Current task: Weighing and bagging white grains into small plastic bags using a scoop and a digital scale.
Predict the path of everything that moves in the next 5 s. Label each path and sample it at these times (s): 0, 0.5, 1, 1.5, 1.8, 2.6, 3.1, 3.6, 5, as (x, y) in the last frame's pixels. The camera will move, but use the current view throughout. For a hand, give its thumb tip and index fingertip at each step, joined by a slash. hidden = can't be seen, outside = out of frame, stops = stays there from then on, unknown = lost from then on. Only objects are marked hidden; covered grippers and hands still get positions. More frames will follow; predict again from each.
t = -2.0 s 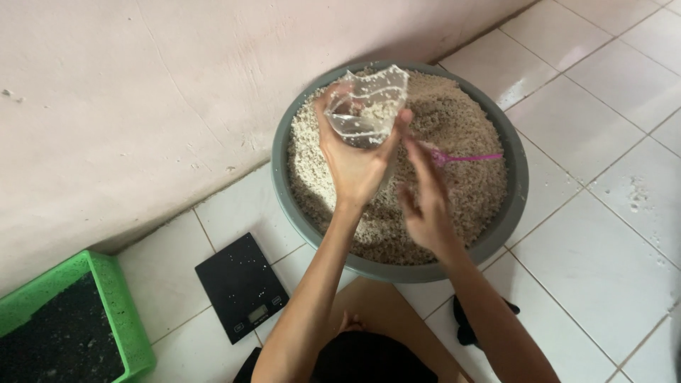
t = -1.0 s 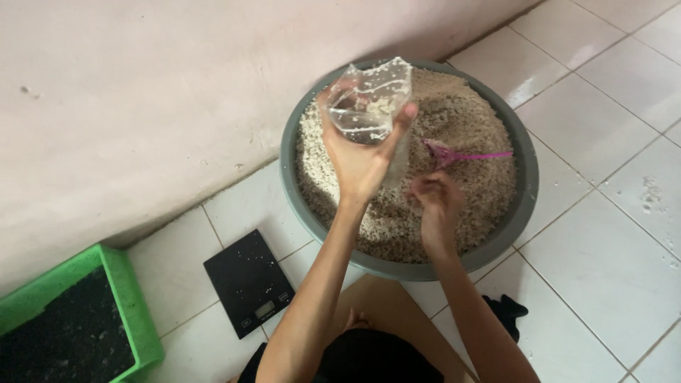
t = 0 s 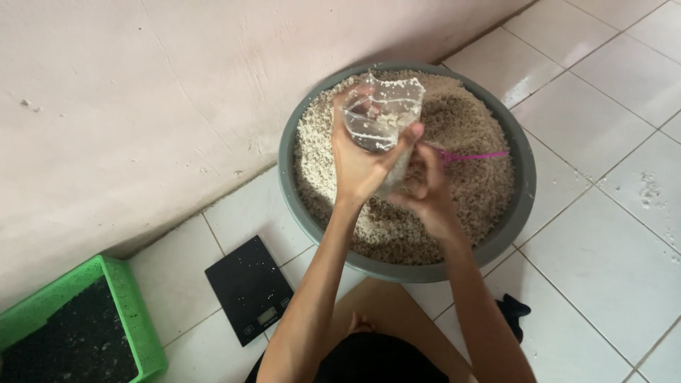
clear plastic bag of white grains: (384, 122) (390, 129) (360, 155) (373, 169) (376, 175) (375, 177) (372, 179) (373, 179) (370, 172)
pink plastic scoop: (452, 157) (452, 157) (452, 157) (459, 153) (477, 136) (428, 133) (438, 157) (465, 130) (451, 170)
left hand: (428, 131)/(374, 87) (416, 186)/(368, 119) (382, 197)/(335, 152) (384, 207)/(339, 172) (386, 212)/(339, 178) (382, 212)/(338, 179) (381, 212)/(339, 182) (382, 212)/(336, 182) (380, 207)/(331, 179)
right hand: (378, 195)/(405, 140) (368, 190)/(384, 136) (389, 186)/(391, 165) (486, 145)/(503, 158) (535, 129)/(543, 149) (487, 110)/(507, 135) (465, 152)/(479, 157) (505, 127)/(530, 141) (497, 176)/(498, 179)

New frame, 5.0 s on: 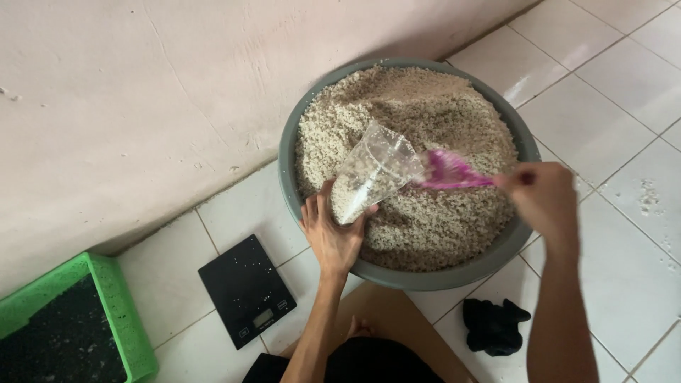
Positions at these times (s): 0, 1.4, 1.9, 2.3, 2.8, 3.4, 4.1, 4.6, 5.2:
clear plastic bag of white grains: (373, 173) (372, 180) (377, 184) (380, 185) (380, 183) (377, 182) (376, 184) (378, 189) (387, 188)
pink plastic scoop: (455, 173) (440, 173) stops
left hand: (383, 209)/(333, 179) (380, 214)/(337, 183) (370, 211)/(338, 185) (365, 212)/(342, 186) (363, 214)/(341, 185) (365, 212)/(339, 185) (366, 214)/(340, 187) (367, 216)/(345, 188) (368, 226)/(346, 187)
right hand: (503, 182)/(503, 184) (428, 129)/(419, 132) (403, 151)/(413, 164) (421, 174)/(419, 182) (446, 163)/(437, 167) (450, 188)/(412, 176) (452, 201)/(417, 196) (438, 204)/(417, 203) (450, 194)/(457, 197)

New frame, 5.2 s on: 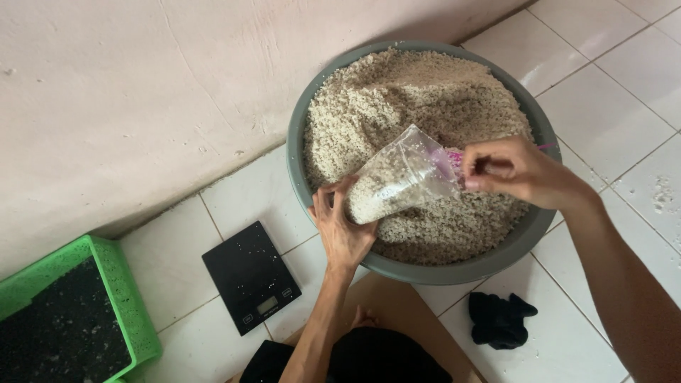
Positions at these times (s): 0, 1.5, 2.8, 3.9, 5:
clear plastic bag of white grains: (400, 178) (400, 182) (376, 116) (358, 126) (354, 141)
left hand: (378, 217)/(358, 176) (382, 218)/(357, 177) (399, 153)/(358, 115) (386, 174)/(338, 119) (326, 160)/(312, 124)
right hand: (467, 186)/(473, 188) (470, 182)/(467, 177) (389, 191)/(413, 134) (346, 207)/(381, 126) (322, 194)/(334, 143)

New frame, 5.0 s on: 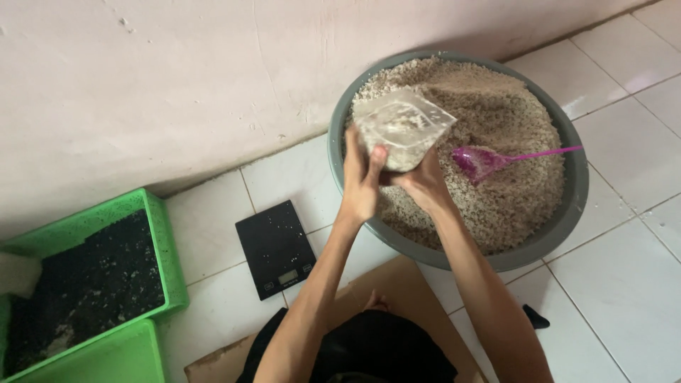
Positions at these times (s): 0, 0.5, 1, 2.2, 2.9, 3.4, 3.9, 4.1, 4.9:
clear plastic bag of white grains: (401, 133) (381, 134) (297, 177) (261, 242) (261, 242) (270, 234) stops
left hand: (379, 141)/(367, 111) (367, 138)/(348, 118) (244, 207)/(261, 166) (215, 263)/(235, 234) (208, 290)/(225, 260) (314, 227)/(301, 207) (507, 126)/(473, 74) (481, 153)/(463, 121) (281, 270)/(247, 245)
right hand: (365, 177)/(382, 133) (354, 186)/(360, 144) (299, 219)/(288, 184) (264, 282)/(257, 237) (280, 269)/(270, 223) (365, 205)/(372, 207) (526, 135)/(502, 93) (574, 128)/(523, 82) (294, 260)/(274, 227)

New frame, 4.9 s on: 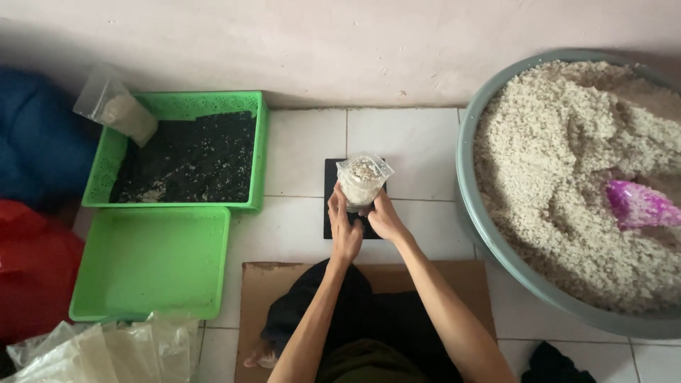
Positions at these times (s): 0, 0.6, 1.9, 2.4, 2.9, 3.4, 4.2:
left hand: (355, 222)/(337, 184) (345, 218)/(341, 182) (340, 212)/(347, 203) (339, 199)/(335, 185) (363, 189)/(345, 161) (362, 186)/(346, 159) (401, 197)/(348, 153)
right hand: (368, 218)/(362, 179) (382, 213)/(373, 179) (388, 214)/(385, 180) (383, 203)/(392, 171) (366, 209)/(386, 167) (379, 208)/(406, 154) (392, 216)/(397, 157)

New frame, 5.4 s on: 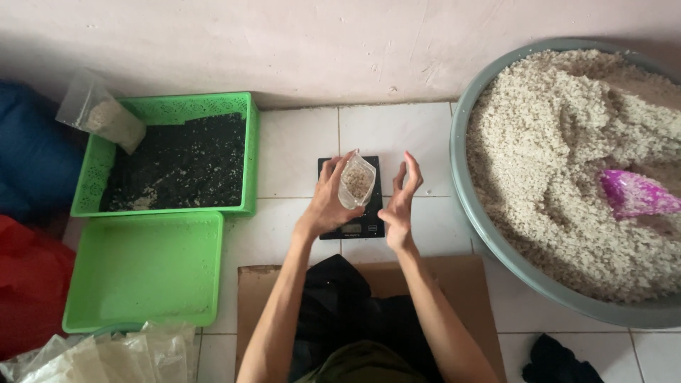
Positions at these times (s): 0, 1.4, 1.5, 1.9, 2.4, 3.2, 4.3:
left hand: (367, 213)/(352, 151) (341, 196)/(341, 168) (335, 193)/(334, 158) (342, 189)/(340, 160) (343, 190)/(340, 162) (359, 208)/(357, 168) (368, 186)/(352, 177)
right hand: (378, 215)/(409, 150) (358, 197)/(365, 159) (358, 196)/(365, 174) (365, 196)/(384, 213) (353, 200)/(378, 215) (364, 200)/(387, 212) (379, 199)/(394, 221)

